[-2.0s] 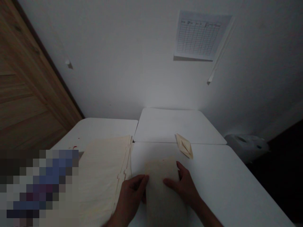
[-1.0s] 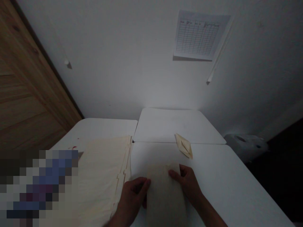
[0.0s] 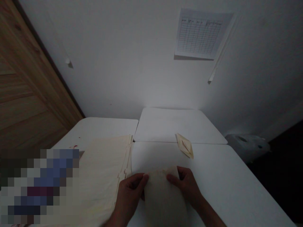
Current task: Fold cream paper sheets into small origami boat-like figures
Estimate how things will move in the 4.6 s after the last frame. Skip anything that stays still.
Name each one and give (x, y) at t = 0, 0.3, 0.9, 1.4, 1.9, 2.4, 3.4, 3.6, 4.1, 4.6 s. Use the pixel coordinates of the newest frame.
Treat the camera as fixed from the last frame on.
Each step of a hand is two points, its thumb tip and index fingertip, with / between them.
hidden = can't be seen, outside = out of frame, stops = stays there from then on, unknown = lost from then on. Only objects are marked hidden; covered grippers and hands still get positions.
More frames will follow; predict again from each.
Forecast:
left hand: (149, 176)/(150, 182) (148, 176)/(149, 181) (147, 175)/(148, 181) (147, 175)/(148, 180) (149, 175)/(150, 181) (149, 171)/(150, 178) (149, 170)/(149, 176) (149, 176)/(149, 185) (148, 186)/(147, 198) (150, 181)/(150, 192)
right hand: (168, 176)/(167, 177) (168, 177)/(167, 178) (171, 171)/(172, 177) (174, 167)/(172, 173) (169, 173)/(170, 180) (173, 168)/(173, 172) (176, 187)/(174, 178) (176, 187)/(174, 179) (177, 182)/(174, 180) (178, 183)/(175, 183)

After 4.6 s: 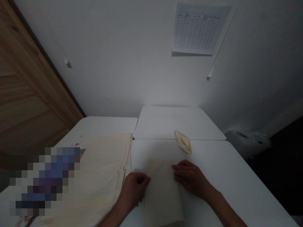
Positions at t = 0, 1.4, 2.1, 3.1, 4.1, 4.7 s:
cream paper sheet: (163, 190) (162, 183) (162, 181) (162, 181) (158, 171) (158, 169)
left hand: (149, 177)/(149, 187) (148, 176)/(149, 184) (148, 182)/(148, 192) (149, 183)/(149, 193) (144, 175)/(146, 173) (171, 219)/(174, 193)
right hand: (176, 178)/(174, 178) (177, 181)/(174, 176) (179, 187)/(175, 178) (181, 200)/(174, 178) (177, 195)/(173, 179) (178, 182)/(174, 179)

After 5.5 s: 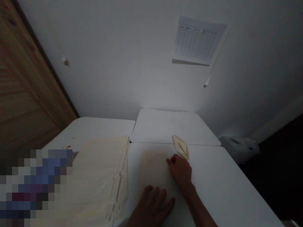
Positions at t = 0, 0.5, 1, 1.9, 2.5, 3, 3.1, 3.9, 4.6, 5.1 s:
cream paper sheet: (155, 175) (155, 175) (158, 173) (158, 165) (159, 180) (158, 181) (158, 180) (158, 180) (160, 173) (159, 170)
left hand: outside/(173, 201) (168, 224)/(173, 201) (156, 194)/(161, 183) (148, 152)/(148, 153) (140, 207)/(158, 194) (141, 203)/(158, 191) (144, 201)/(156, 194) (151, 203)/(152, 209) (149, 170)/(151, 170) (148, 168)/(150, 168)
right hand: (169, 159)/(172, 163) (168, 151)/(170, 155) (166, 158)/(167, 158) (170, 156)/(169, 156) (173, 179)/(168, 184) (176, 187)/(166, 185) (177, 187)/(167, 186) (178, 189)/(169, 189) (173, 178)/(172, 165) (172, 173)/(174, 158)

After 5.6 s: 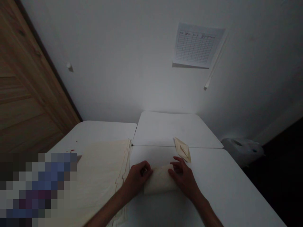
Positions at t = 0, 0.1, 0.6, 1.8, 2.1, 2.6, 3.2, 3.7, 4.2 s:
cream paper sheet: (160, 180) (159, 181) (163, 177) (159, 174) (161, 167) (167, 183) (163, 192) (166, 180) (161, 182)
left hand: (151, 171)/(149, 173) (151, 171)/(149, 174) (154, 183)/(154, 171) (148, 174)/(151, 165) (153, 172)/(151, 167) (161, 184)/(161, 177) (153, 174)/(149, 185) (151, 174)/(148, 183) (149, 172)/(150, 175)
right hand: (171, 170)/(173, 159) (170, 171)/(172, 161) (174, 172)/(175, 167) (174, 176)/(173, 163) (176, 168)/(178, 156) (171, 171)/(173, 162) (174, 171)/(171, 162) (181, 168)/(180, 173) (176, 175)/(174, 171)

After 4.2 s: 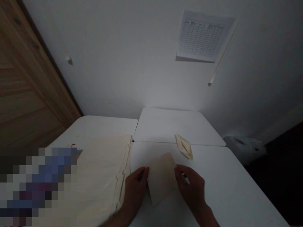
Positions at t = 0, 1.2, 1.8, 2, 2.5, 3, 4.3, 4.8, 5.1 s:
cream paper sheet: (162, 178) (158, 187) (167, 193) (167, 193) (168, 194) (168, 194) (169, 198) (169, 202) (167, 204)
left hand: (150, 168)/(151, 171) (153, 170)/(155, 172) (158, 175)/(160, 178) (159, 177)/(160, 184) (159, 177)/(159, 190) (158, 176)/(158, 184) (158, 177)/(158, 183) (158, 178)/(159, 184) (160, 179)/(159, 188)
right hand: (178, 171)/(176, 167) (164, 190)/(161, 176) (167, 172)/(168, 163) (167, 173)/(169, 164) (166, 174)/(169, 165) (166, 175)/(169, 166) (167, 174)/(169, 170) (170, 175)/(170, 171) (172, 181)/(178, 180)

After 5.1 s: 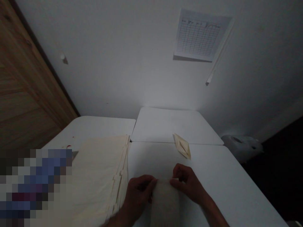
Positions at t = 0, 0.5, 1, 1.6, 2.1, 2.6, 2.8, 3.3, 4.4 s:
left hand: (157, 180)/(157, 188) (158, 180)/(157, 190) (157, 179)/(157, 188) (157, 181)/(157, 190) (158, 183)/(158, 192) (155, 180)/(156, 186) (154, 180)/(155, 183) stops
right hand: (170, 181)/(176, 180) (172, 184)/(176, 188) (174, 178)/(177, 176) (172, 185)/(177, 183) (175, 194)/(179, 190) (174, 181)/(178, 175) (173, 180)/(176, 175) (172, 174)/(176, 178) (174, 175)/(176, 174)

